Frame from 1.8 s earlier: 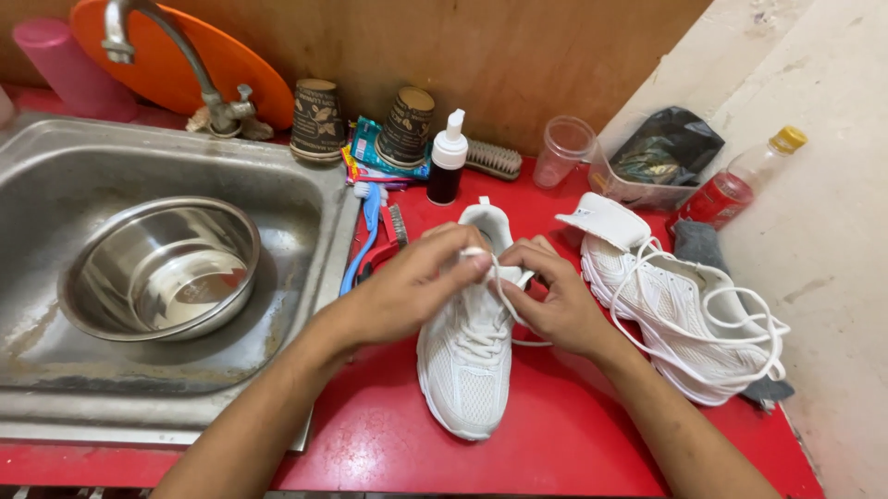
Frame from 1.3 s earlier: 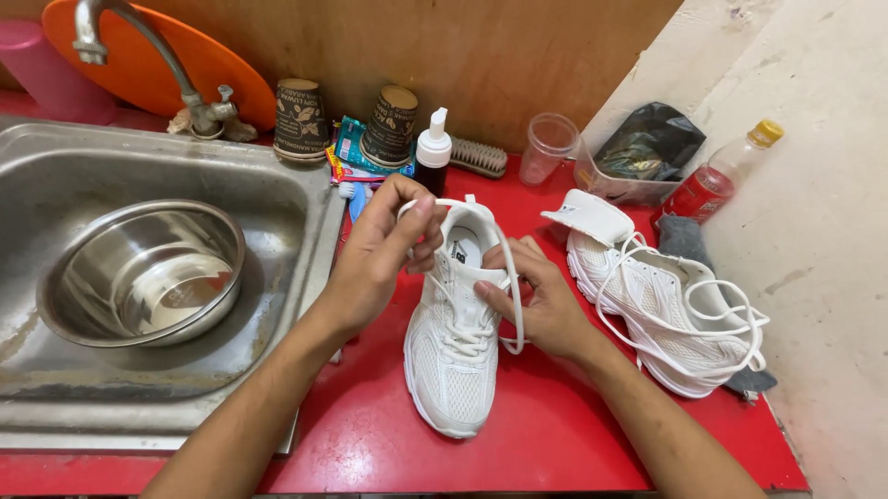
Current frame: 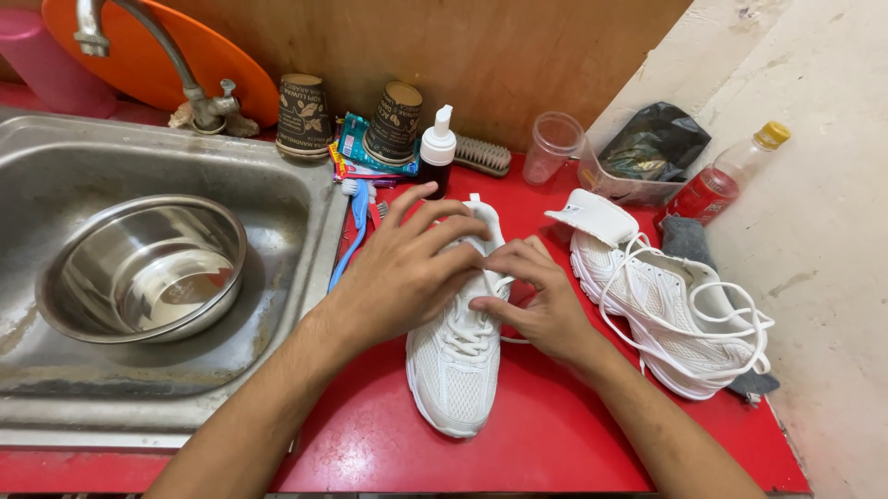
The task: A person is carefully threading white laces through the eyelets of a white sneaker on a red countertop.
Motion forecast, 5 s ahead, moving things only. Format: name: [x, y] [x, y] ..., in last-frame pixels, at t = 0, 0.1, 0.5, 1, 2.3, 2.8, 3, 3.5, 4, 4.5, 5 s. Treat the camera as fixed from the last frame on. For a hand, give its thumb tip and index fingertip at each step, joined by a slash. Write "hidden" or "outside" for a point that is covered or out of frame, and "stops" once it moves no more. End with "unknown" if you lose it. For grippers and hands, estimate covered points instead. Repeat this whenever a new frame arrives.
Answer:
white shoelace: [486, 288] [484, 278] [478, 272] [479, 304] [464, 312] [457, 310] stops
left hand: [482, 265]/[478, 262] [455, 245]/[457, 247] [435, 236]/[449, 229] [471, 271]/[480, 263] [452, 309]/[449, 301] [446, 304]/[447, 295] [447, 301]/[446, 292] [457, 309]/[459, 304] [463, 275]/[470, 261] [458, 272]/[463, 256] [453, 295]/[462, 259]
right hand: [471, 307]/[476, 271] [472, 301]/[476, 276] [488, 281]/[473, 269] [503, 267]/[478, 271] [495, 275]/[487, 271] [494, 274]/[485, 269] [494, 276]/[485, 271] [493, 277]/[487, 272] [478, 306]/[485, 298] [471, 310]/[481, 299] [477, 312]/[480, 304]

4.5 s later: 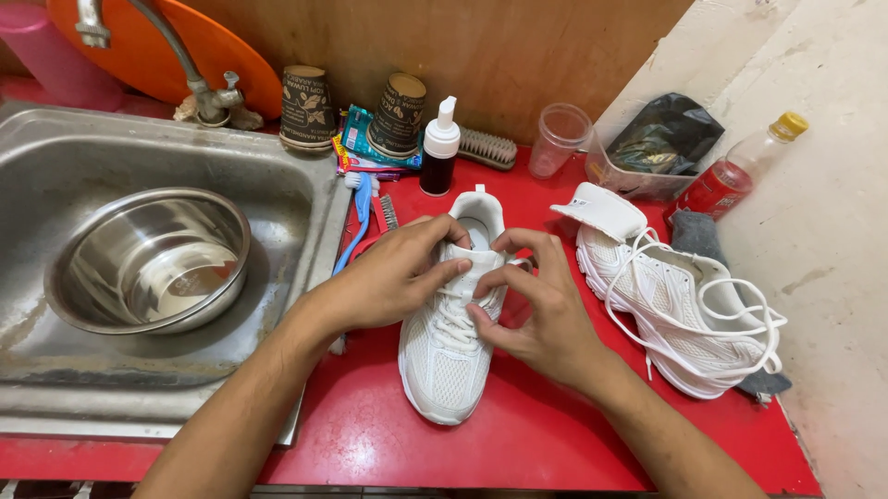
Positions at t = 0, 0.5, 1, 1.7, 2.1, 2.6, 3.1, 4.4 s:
left hand: [460, 266]/[466, 251] [455, 291]/[465, 254] [455, 303]/[463, 259] [452, 309]/[465, 262] [449, 305]/[463, 266] [449, 302]/[466, 261] stops
right hand: [473, 305]/[483, 294] [480, 307]/[483, 300] [480, 306]/[483, 298] [479, 305]/[481, 303] [476, 302]/[477, 303] [499, 286]/[498, 283] [473, 306]/[478, 303] [479, 303]/[481, 302]

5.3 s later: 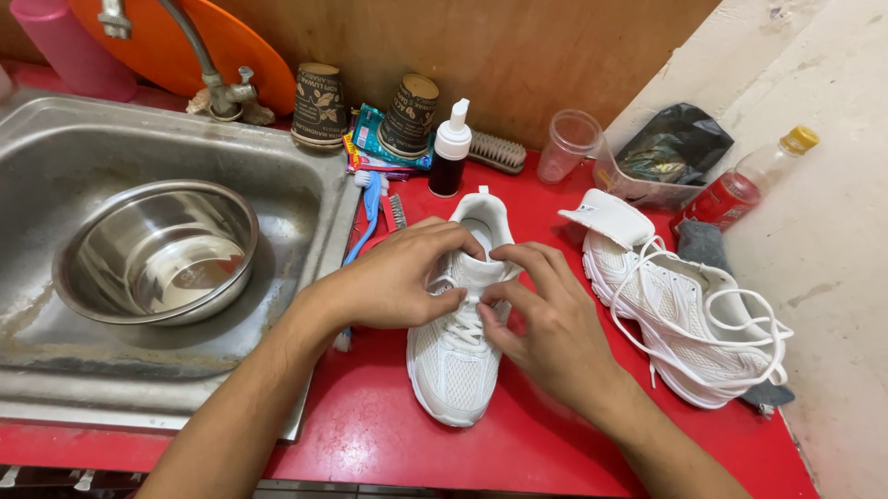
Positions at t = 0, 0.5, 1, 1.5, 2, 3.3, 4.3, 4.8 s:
white shoelace: [465, 305] [500, 293] [530, 272] [527, 286] [537, 290] [494, 309] stops
left hand: [461, 297]/[479, 265] [468, 281]/[478, 262] [470, 276]/[480, 261] [471, 275]/[480, 261] [473, 277]/[482, 261] [477, 276]/[486, 266] [475, 276]/[489, 260] [472, 269]/[484, 257]
right hand: [486, 303]/[490, 300] [520, 283]/[519, 279] [614, 229]/[608, 231] [569, 241]/[589, 270] [681, 192]/[672, 232] [503, 296]/[511, 299] [490, 295]/[501, 296] [504, 281]/[509, 306]

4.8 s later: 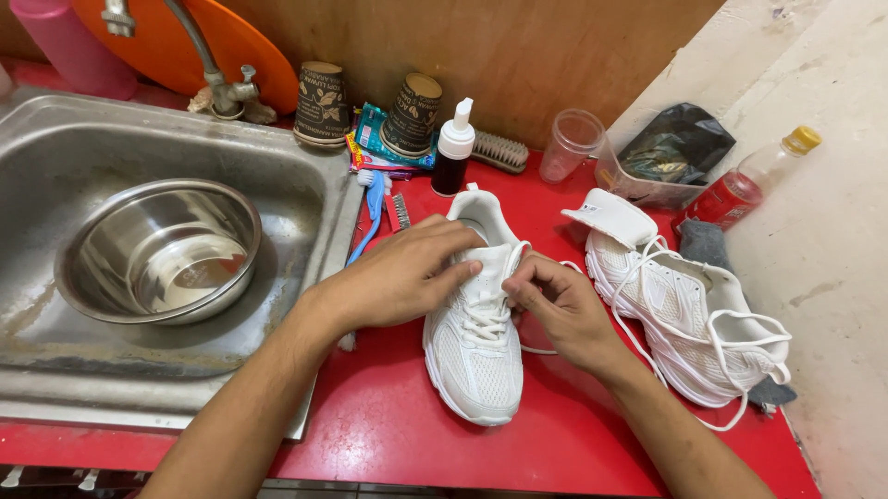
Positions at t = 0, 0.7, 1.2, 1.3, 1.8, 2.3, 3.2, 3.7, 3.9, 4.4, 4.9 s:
white sneaker: [475, 313] [462, 321] stops
white shoelace: [498, 304] [528, 290] [546, 287] [549, 292] [573, 342] [554, 321] [544, 328] [552, 353] [541, 360] [531, 335] [521, 343]
left hand: [476, 268]/[487, 256] [488, 274]/[490, 279] [500, 304]/[510, 291] [499, 310]/[508, 301] [510, 308]/[509, 305] [515, 305]/[544, 286] [507, 272]/[525, 258] [515, 277]/[517, 279] [515, 281]/[517, 273] [496, 297]/[502, 293] [499, 315]/[493, 305]
right hand: [506, 280]/[511, 305] [582, 240]/[573, 276] [696, 183]/[678, 185] [696, 185]/[686, 180] [682, 212]/[674, 178] [542, 327]/[524, 320] [546, 315]/[528, 280] [528, 288]/[522, 279] [531, 283]/[527, 273] [532, 313]/[533, 311] [514, 316]/[527, 319]

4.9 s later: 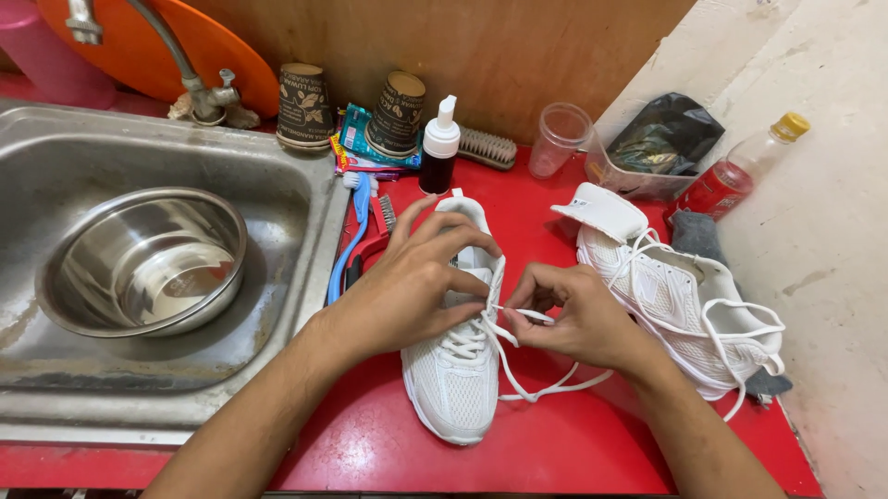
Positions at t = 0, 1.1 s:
left hand: [487, 316]/[481, 306] [481, 275]/[484, 238]
right hand: [503, 316]/[516, 318] [502, 315]/[488, 293]

